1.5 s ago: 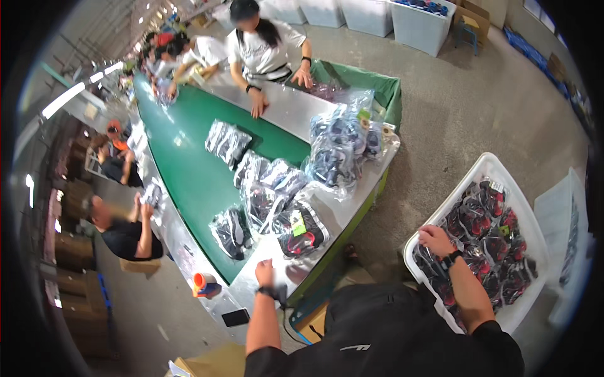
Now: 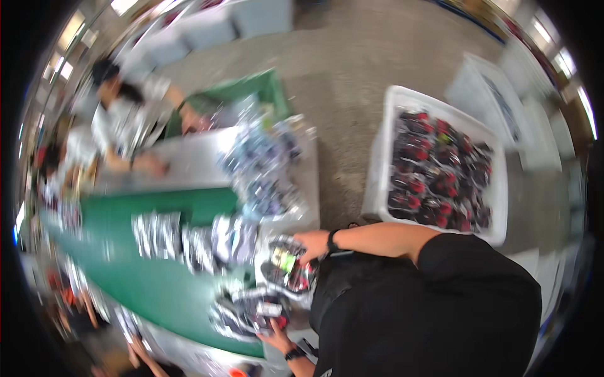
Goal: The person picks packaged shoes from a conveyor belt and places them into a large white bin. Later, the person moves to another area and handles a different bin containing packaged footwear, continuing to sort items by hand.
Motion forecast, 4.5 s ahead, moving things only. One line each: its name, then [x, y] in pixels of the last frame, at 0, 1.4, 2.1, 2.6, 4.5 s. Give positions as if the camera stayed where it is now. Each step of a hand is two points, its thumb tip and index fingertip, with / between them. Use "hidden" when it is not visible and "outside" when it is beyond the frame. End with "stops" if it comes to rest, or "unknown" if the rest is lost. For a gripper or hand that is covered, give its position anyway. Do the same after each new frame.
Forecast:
bagged black-red shoes with green tag: [288, 266] [411, 155] [410, 149] stops
bagged black-red shoes with white label: [265, 311] [326, 268] [398, 199] [421, 121] hidden
bagged black-red shoes with white label: [229, 319] [229, 319] [229, 319] [229, 319] [273, 324]
bagged light blue shoes: [269, 196] [269, 196] [269, 196] [269, 196] [265, 262]
left hand: [270, 321]/[257, 329] [325, 287]/[312, 280] [412, 202]/[386, 194] [348, 241]/[337, 238] [293, 341]/[272, 344]
right hand: [303, 263]/[296, 243] [433, 153]/[431, 135] [427, 188]/[413, 186] [446, 106]/[442, 101] [293, 266]/[263, 262]

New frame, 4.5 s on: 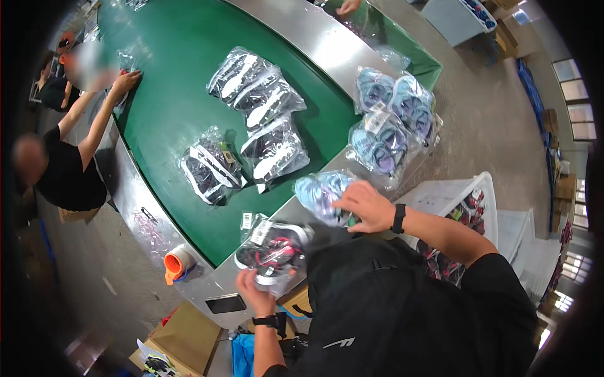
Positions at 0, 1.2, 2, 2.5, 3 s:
bagged black-red shoes with white label: [274, 253] [333, 259] [299, 241] [265, 260] [265, 260]
bagged light blue shoes: [327, 196] [408, 232] hidden hidden hidden
bagged black-white shoes: [275, 151] [275, 151] [275, 151] [275, 151] [298, 169]
bagged black-white shoes: [212, 167] [212, 167] [212, 167] [212, 167] [232, 190]
left hand: [264, 279]/[247, 268] [323, 230]/[302, 213] [266, 246]/[256, 245] [240, 268]/[225, 264] [219, 192]/[201, 192]
right hand: [351, 222]/[337, 197] [415, 235]/[411, 234] [461, 229]/[456, 228] [314, 170]/[324, 163] [318, 196]/[325, 169]

